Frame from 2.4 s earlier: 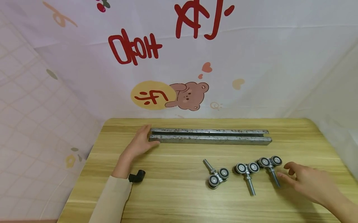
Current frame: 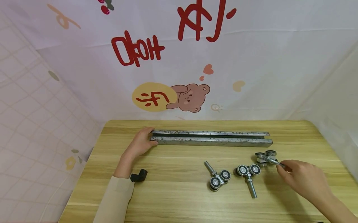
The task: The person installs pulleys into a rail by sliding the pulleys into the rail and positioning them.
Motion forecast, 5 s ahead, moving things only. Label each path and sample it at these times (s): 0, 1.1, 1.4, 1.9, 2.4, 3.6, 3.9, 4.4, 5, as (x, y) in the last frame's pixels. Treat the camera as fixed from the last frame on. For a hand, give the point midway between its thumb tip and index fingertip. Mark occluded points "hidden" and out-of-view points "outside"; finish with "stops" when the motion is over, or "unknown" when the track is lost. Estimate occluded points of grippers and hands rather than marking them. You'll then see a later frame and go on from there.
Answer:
metal four-wheel pulley with threaded bolt: (268, 159) (262, 154) (263, 154) (268, 154) (276, 154) (287, 144) (285, 141) (283, 140) (279, 139)
right hand: (282, 169) (270, 153) (271, 152) (276, 150) (283, 149) (297, 138) (295, 135) (291, 133) (288, 132)

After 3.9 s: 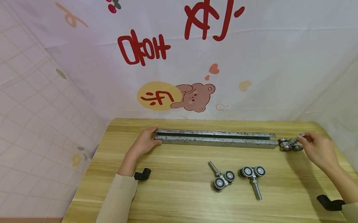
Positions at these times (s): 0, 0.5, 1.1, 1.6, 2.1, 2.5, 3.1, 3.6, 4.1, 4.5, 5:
metal four-wheel pulley with threaded bolt: (292, 143) (289, 141) (286, 140) (283, 140) (281, 139) (278, 139) (274, 138) (270, 138) (265, 137) (263, 137) (258, 137)
right hand: (302, 137) (298, 135) (294, 134) (292, 134) (290, 134) (285, 134) (280, 135) (275, 135) (269, 135) (267, 134) (262, 134)

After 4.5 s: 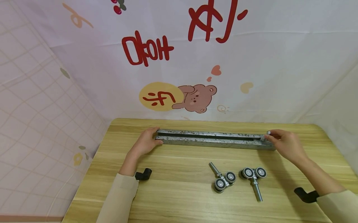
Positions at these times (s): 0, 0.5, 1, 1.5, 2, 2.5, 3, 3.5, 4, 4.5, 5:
metal four-wheel pulley with threaded bolt: (263, 138) (259, 138) (256, 138) (252, 137) (248, 137) (242, 137) (236, 136) (231, 136) (226, 136) (221, 136) (218, 135)
right hand: (267, 135) (262, 135) (260, 134) (256, 134) (251, 134) (246, 134) (240, 134) (234, 133) (229, 133) (224, 133) (220, 133)

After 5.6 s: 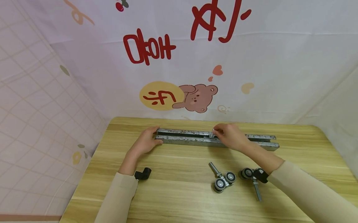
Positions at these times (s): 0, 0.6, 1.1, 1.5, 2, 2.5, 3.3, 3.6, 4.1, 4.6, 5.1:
metal four-wheel pulley with threaded bolt: (211, 135) (204, 134) (200, 134) (197, 134) (190, 134) (184, 133) (178, 133) stops
right hand: (213, 132) (205, 132) (201, 132) (198, 132) (190, 131) (184, 132) (179, 132) (181, 132) (197, 133) (223, 145) (253, 167)

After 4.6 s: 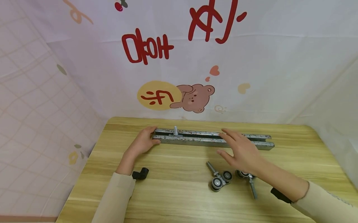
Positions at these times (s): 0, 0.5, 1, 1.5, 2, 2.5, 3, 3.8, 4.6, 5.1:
metal four-wheel pulley with threaded bolt: (249, 176) (249, 176) (249, 176) (249, 176) (250, 175) (250, 173) (249, 169) (245, 163) stops
right hand: (219, 144) (248, 165) (260, 184) (257, 200) (257, 200) (262, 196) (264, 187) (257, 168) (252, 157) (252, 157)

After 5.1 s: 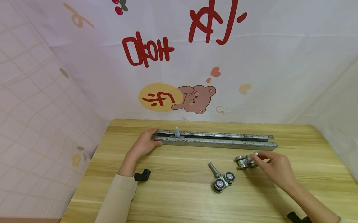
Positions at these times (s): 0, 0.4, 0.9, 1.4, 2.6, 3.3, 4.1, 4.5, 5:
metal four-wheel pulley with threaded bolt: (247, 161) (251, 160) (257, 159) (264, 158) (279, 154) (287, 152) (292, 148) (290, 146) (288, 144)
right hand: (254, 158) (259, 157) (266, 156) (274, 154) (289, 150) (298, 148) (304, 144) (302, 141) (298, 139)

